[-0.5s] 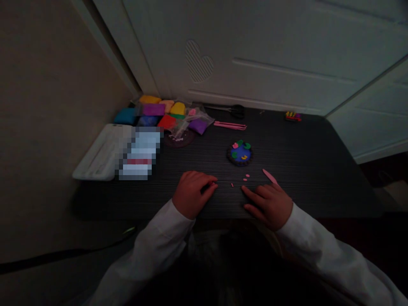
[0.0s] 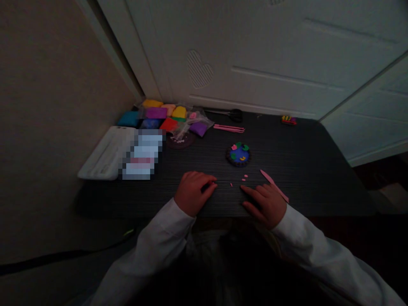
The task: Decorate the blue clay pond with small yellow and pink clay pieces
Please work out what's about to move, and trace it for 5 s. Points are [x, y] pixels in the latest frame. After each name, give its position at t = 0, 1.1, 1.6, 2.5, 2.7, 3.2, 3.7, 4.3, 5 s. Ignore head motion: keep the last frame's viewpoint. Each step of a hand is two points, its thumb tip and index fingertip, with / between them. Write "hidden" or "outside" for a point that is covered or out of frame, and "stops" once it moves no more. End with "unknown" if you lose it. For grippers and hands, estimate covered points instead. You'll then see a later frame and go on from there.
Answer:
right hand: [246, 205]/[242, 187] [244, 203]/[240, 188] [242, 203]/[240, 189] [241, 202]/[240, 188] [246, 202]/[242, 187] [247, 191]/[241, 185] [245, 192]/[239, 187] [247, 199]/[240, 187] [245, 204]/[238, 189]

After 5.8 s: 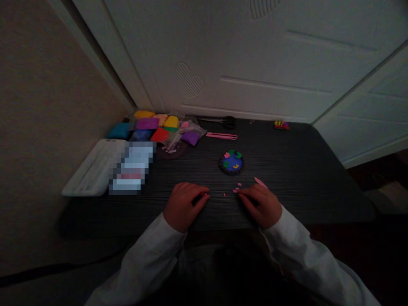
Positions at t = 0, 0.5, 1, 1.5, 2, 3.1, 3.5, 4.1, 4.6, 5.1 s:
small pink clay piece: [224, 195] [223, 194] hidden hidden hidden hidden [231, 199] hidden hidden hidden
right hand: [243, 198]/[238, 193] [223, 198]/[222, 192] [236, 198]/[233, 194] [242, 195]/[238, 190] [242, 195]/[239, 193] [231, 205]/[230, 197] [238, 216]/[234, 198] [231, 221]/[227, 200] [231, 221]/[228, 198] [237, 215]/[234, 195]

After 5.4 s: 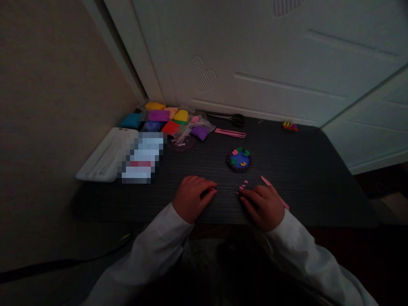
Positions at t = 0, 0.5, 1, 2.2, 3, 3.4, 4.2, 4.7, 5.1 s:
small pink clay piece: [238, 193] [237, 194] hidden hidden hidden hidden [235, 190] [231, 192] [229, 193]
right hand: [245, 201]/[240, 191] [241, 198]/[240, 194] [239, 209]/[234, 195] [236, 210]/[234, 192] [235, 210]/[234, 190] [233, 213]/[232, 192] [241, 206]/[237, 191] [235, 210]/[230, 194] [234, 210]/[229, 194]

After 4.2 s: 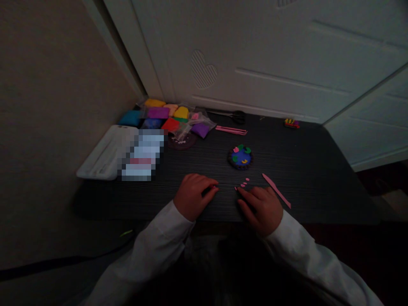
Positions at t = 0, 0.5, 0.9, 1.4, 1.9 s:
right hand: [242, 203]/[238, 189] [236, 207]/[231, 192] [235, 208]/[230, 192] [236, 205]/[234, 188] [238, 203]/[236, 187]

